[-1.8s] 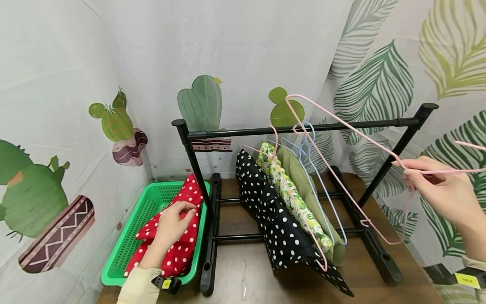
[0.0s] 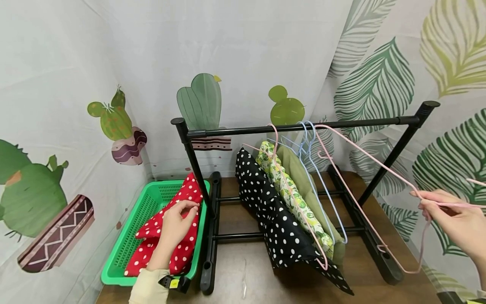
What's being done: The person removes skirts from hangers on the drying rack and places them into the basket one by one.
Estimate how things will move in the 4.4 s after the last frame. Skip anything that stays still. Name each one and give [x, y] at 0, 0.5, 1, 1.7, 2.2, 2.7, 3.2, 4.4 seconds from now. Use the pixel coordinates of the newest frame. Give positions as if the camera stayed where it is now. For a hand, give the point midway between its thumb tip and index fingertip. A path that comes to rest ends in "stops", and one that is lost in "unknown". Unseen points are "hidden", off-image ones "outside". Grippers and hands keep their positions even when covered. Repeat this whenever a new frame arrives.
pink wire hanger: [418, 196] [409, 197] [397, 190] [378, 177] [361, 166] [349, 157] [341, 151] [334, 150]
left hand: [198, 208] [200, 207] [201, 208] [206, 208] [211, 208] [215, 205] [218, 207] [224, 208]
right hand: [421, 198] [413, 200] [401, 193] [381, 178] [363, 166] [351, 158] [342, 150] [338, 153]

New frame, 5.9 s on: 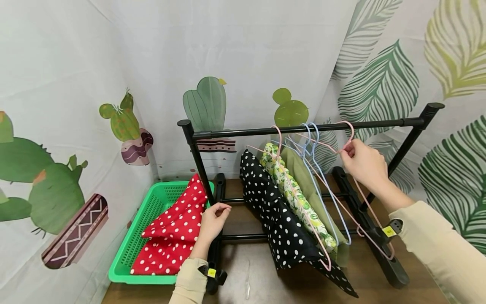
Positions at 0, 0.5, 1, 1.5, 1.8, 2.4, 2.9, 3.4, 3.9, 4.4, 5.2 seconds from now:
left hand: [231, 209] [232, 209] [233, 209] [235, 210] [235, 210] [239, 210] [242, 210] [244, 213] stops
right hand: [347, 150] [346, 152] [330, 154] [307, 158] [298, 159] [284, 159] [278, 160] [276, 160] [277, 160] [276, 160] [278, 155]

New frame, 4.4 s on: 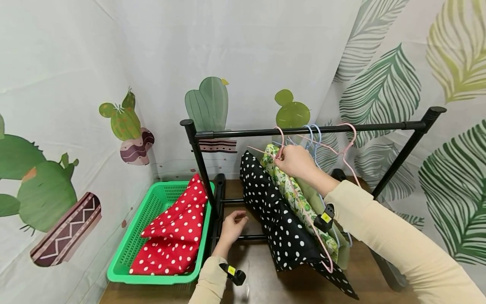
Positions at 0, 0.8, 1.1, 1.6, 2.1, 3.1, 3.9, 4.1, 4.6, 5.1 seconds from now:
pink wire hanger: [279, 156] [280, 153] [279, 150] [277, 148] [274, 149] [273, 149] [277, 146] [278, 146] [281, 147] [283, 147]
black polka-dot skirt: [283, 223] [283, 223] [283, 223] [283, 223] [283, 223] [283, 223] [283, 223] [283, 223] [283, 223] [274, 209]
left hand: [249, 216] [248, 215] [248, 214] [249, 213] [247, 210] [251, 206] [249, 211] [252, 212] [247, 210] [244, 207]
right hand: [278, 161] [280, 156] [279, 155] [279, 153] [272, 154] [270, 154] [276, 149] [277, 149] [280, 149] [282, 149]

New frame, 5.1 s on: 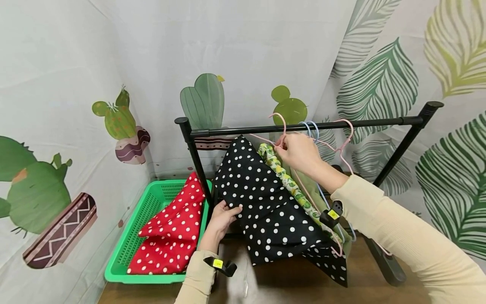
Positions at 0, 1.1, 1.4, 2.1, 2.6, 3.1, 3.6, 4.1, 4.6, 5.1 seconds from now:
black polka-dot skirt: [269, 209] [264, 209] [263, 208] [261, 208] [258, 208] [255, 207] [250, 206] [249, 206] [247, 205] [244, 200]
left hand: [241, 205] [234, 192] [235, 188] [233, 184] [230, 181] [227, 180] [221, 178] [215, 176] [210, 179] [198, 175]

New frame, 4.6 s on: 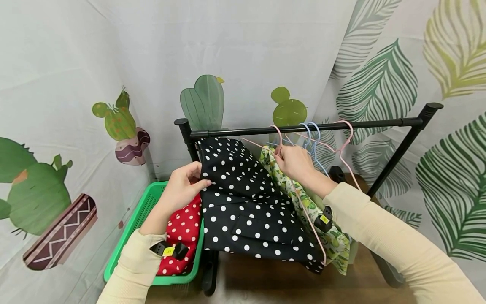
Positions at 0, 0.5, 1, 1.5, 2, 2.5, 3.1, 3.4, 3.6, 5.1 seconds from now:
black polka-dot skirt: [247, 206] [244, 202] [240, 201] [239, 200] [239, 200] [239, 200] [237, 201] [235, 200] [233, 200] [214, 198]
left hand: [210, 180] [197, 176] [187, 174] [182, 168] [185, 176] [184, 177] [178, 175] [172, 172] [169, 166] [156, 154]

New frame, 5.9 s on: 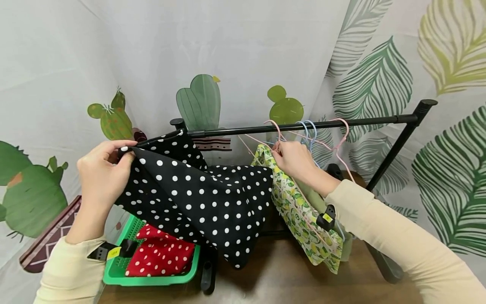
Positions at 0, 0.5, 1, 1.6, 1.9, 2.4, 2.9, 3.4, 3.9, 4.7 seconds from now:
pink wire hanger: [276, 147] [277, 145] [277, 143] [279, 140] [280, 138] [284, 137] [293, 137] [305, 137] [318, 136] [341, 139]
black polka-dot skirt: [199, 199] [190, 195] [169, 197] [153, 192] [147, 190] [135, 189] [132, 189] [130, 188] [139, 199] [150, 213]
left hand: [131, 144] [115, 136] [102, 134] [86, 136] [71, 135] [57, 136] [51, 134] [48, 134] [84, 144] [124, 164]
right hand: [275, 151] [275, 149] [275, 146] [276, 144] [276, 142] [280, 142] [291, 146] [301, 142] [312, 141] [334, 145]

